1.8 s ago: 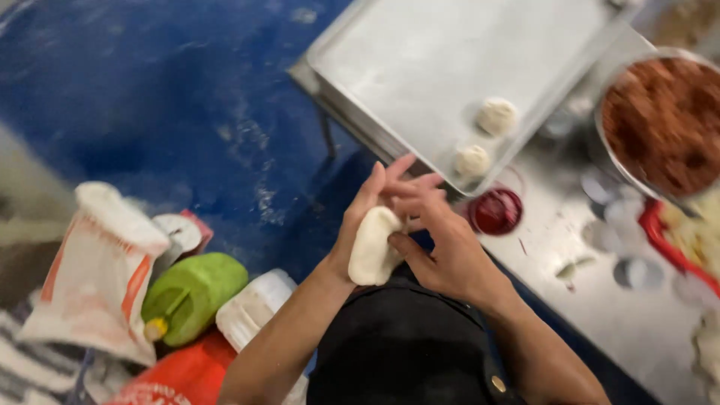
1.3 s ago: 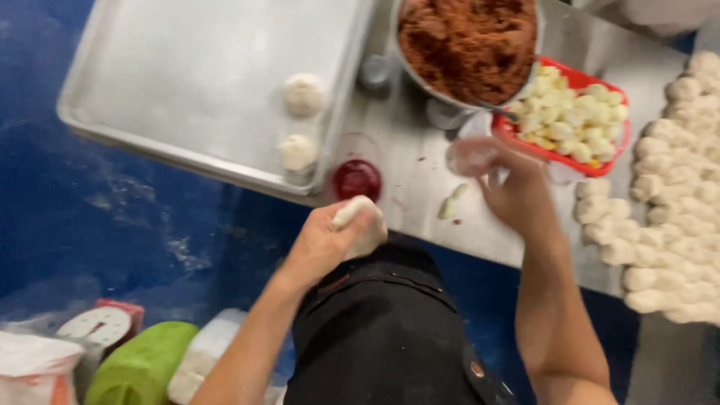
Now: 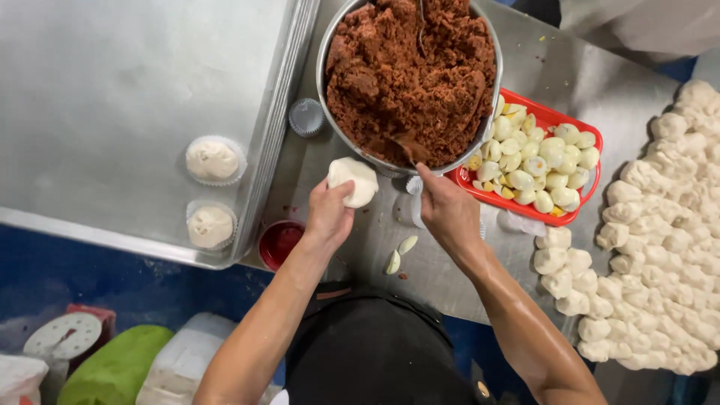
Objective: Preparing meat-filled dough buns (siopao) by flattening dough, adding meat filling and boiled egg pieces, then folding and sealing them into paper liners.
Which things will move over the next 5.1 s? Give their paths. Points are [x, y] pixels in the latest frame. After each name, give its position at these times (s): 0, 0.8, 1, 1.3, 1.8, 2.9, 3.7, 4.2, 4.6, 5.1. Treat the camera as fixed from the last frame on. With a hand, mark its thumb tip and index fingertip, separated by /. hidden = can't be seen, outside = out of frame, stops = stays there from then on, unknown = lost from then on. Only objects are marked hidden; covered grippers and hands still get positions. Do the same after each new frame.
white dough piece: [353, 181] [372, 193] [411, 154] [394, 150] [383, 164] [373, 190] [372, 231] [384, 252] [393, 254] [397, 246]
metal spoon: [409, 155] [426, 157] [423, 145] [440, 144] [427, 149] [423, 165] [442, 192] stops
boiled egg wedge: [408, 244] [408, 244] [408, 244] [408, 244] [408, 244] [408, 244] [413, 258] [396, 258] [401, 260] [401, 251]
left hand: [351, 183]/[354, 166] [366, 191]/[375, 175] [389, 129]/[412, 123] [402, 143]/[401, 126] [385, 155]/[383, 137] [373, 182]/[375, 165] [377, 233]/[374, 207] [379, 243]/[387, 229] [402, 259]/[399, 228] [408, 255]/[398, 220]
right hand: [428, 187]/[422, 161] [451, 182]/[439, 168] [438, 194]/[436, 173] [451, 193]/[454, 167] [443, 198]/[444, 172] [439, 180]/[430, 168] [419, 265]/[411, 244] [399, 261]/[404, 248] [420, 274]/[416, 261] [439, 271]/[445, 257]

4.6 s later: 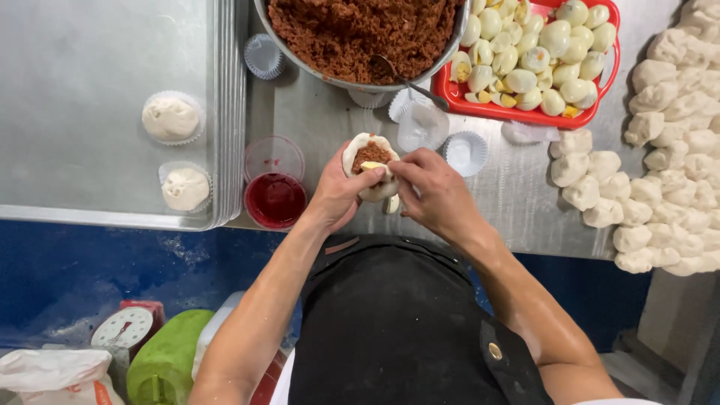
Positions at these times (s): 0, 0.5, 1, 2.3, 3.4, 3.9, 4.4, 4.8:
white dough piece: [370, 166] [361, 148] [384, 159] [400, 217] [407, 194] [412, 186] [410, 177] [420, 178]
boiled egg wedge: [374, 166] [362, 148] [388, 167] hidden hidden hidden hidden hidden
left hand: [379, 169]/[375, 140] [374, 154]/[360, 120] [395, 172]/[375, 135] [401, 230]/[410, 186] [403, 197]/[409, 161] [385, 166]/[428, 155] [373, 157]/[412, 144] [411, 173]/[409, 131]
right hand: [398, 181]/[391, 166] [414, 170]/[418, 154] [414, 172]/[414, 157] [406, 233]/[403, 206] [420, 205]/[433, 183] [428, 198]/[432, 182] [422, 189]/[434, 159] [427, 190]/[434, 173]

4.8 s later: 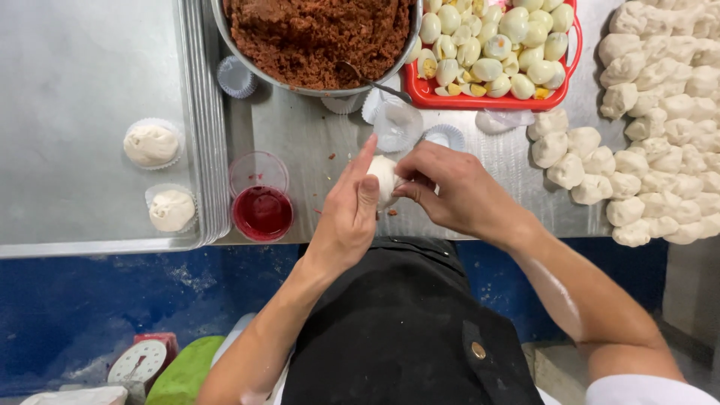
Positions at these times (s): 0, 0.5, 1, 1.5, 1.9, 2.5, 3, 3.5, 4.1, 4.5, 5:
white dough piece: [382, 180] [380, 189] [440, 148] [433, 181] [495, 190] stops
white dough piece: [566, 171] [566, 171] [566, 171] [566, 171] [569, 161] [485, 207] [409, 193] [314, 223] [263, 141] [263, 98] [275, 65]
metal spoon: [370, 82] [370, 82] [370, 82] [370, 82] [370, 82] [370, 82] [370, 82] [370, 82] [328, 48] [320, 76] [316, 56]
white paper liner: hidden hidden hidden [420, 188] [495, 192] stops
left hand: [372, 176]/[373, 137] [349, 149]/[378, 162] [364, 161]/[371, 156] [389, 141]/[417, 148] [359, 157]/[355, 159] [430, 129]/[464, 128] [302, 127]/[381, 77] [251, 138]/[321, 120] [274, 137]/[290, 131] [289, 109]/[291, 98] [275, 72]/[300, 59]
right hand: [398, 191]/[402, 173] [408, 211]/[409, 158] [432, 162]/[442, 133] [428, 196]/[425, 170] [504, 176]/[532, 162] [465, 204]/[454, 196] [430, 139]/[436, 72] [363, 222]/[367, 203] [363, 76]/[347, 55] [343, 84]/[331, 79] [353, 72]/[339, 56]

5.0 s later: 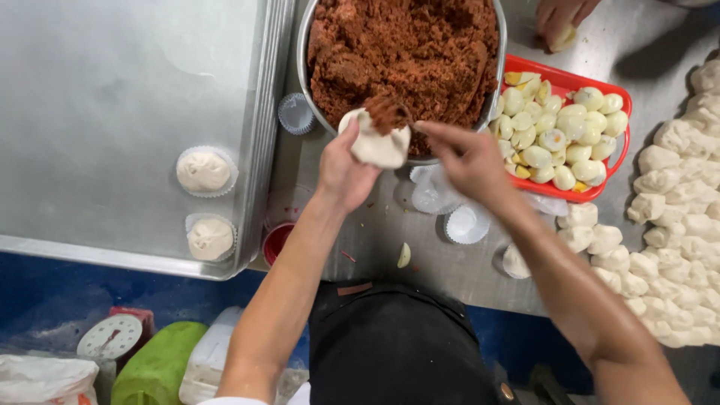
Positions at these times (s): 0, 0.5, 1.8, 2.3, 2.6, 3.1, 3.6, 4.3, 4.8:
white dough piece: [376, 138] [335, 136] [365, 175] [382, 231] [386, 258] [407, 276] [400, 287] [420, 299] [430, 316]
metal spoon: [399, 118] [402, 131] hidden [428, 169] stops
boiled egg wedge: [404, 255] [404, 255] [404, 255] [403, 256] [420, 257] [403, 259] [392, 259] [413, 285] hidden
left hand: [353, 121]/[378, 112] [315, 121]/[328, 112] [359, 158]/[363, 144] [374, 212]/[375, 196] [373, 231]/[379, 216] [408, 262]/[410, 233] [403, 275]/[402, 232] [419, 294]/[407, 253] [433, 305]/[440, 283]
right hand: [431, 142]/[420, 123] [422, 148]/[409, 136] [425, 145]/[425, 138] [395, 255]/[410, 242] [432, 253]/[427, 239] [424, 283]/[421, 270] [452, 264]/[453, 253] [447, 285]/[456, 263] [444, 300]/[450, 265]

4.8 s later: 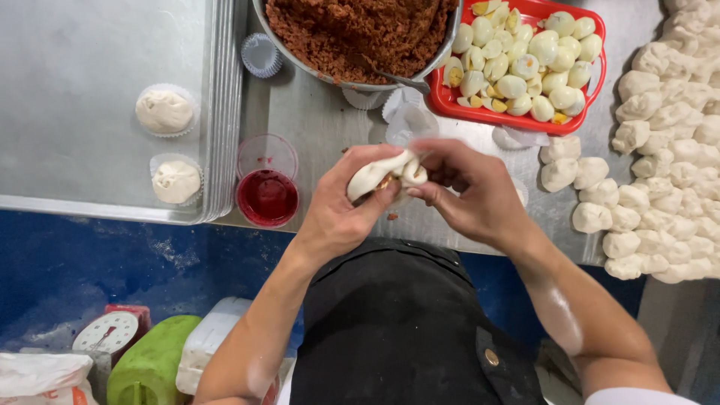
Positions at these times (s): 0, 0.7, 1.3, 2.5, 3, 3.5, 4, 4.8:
white dough piece: [386, 175] [385, 195] [386, 166] [369, 180] [367, 156] [373, 164] [387, 181] [423, 173]
left hand: [397, 185]/[400, 154] [392, 203]/[414, 175] [368, 160]/[374, 138] [348, 158]/[389, 145] [327, 132]/[382, 129] [347, 142]/[381, 125] [370, 166]/[386, 158] [397, 148]/[413, 157]
right hand: [413, 191]/[414, 151] [401, 205]/[400, 188] [395, 177]/[397, 158] [384, 200]/[385, 187] [388, 167]/[394, 141] [392, 177]/[394, 164] [398, 198]/[399, 188] [417, 189]/[415, 164]

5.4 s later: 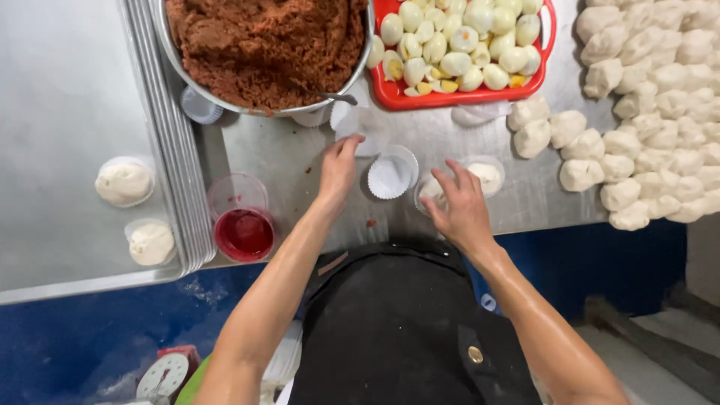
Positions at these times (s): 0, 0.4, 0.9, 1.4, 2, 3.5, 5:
white dough piece: [532, 138] [532, 138] [532, 138] [528, 148] [396, 212] [264, 173] [244, 97]
metal spoon: [326, 94] [326, 94] [326, 94] [326, 94] [326, 94] [223, 17] [267, 70]
stack of white paper liners: [391, 173] [391, 173] [410, 158] [441, 137] stops
crumpled translucent paper liner: [362, 129] [353, 157] [400, 160] [443, 129] stops
left hand: [354, 139]/[362, 138] [330, 163]/[343, 165] [385, 164]/[388, 165] [361, 174]/[369, 169] [348, 137]/[404, 114] [260, 165]/[265, 156] [240, 88]/[250, 75]
right hand: [423, 201]/[434, 171] [466, 183]/[473, 162] [413, 163]/[421, 127] [525, 146]/[548, 136] [394, 200]/[392, 171] [257, 39]/[238, 21] [303, 110]/[284, 85]

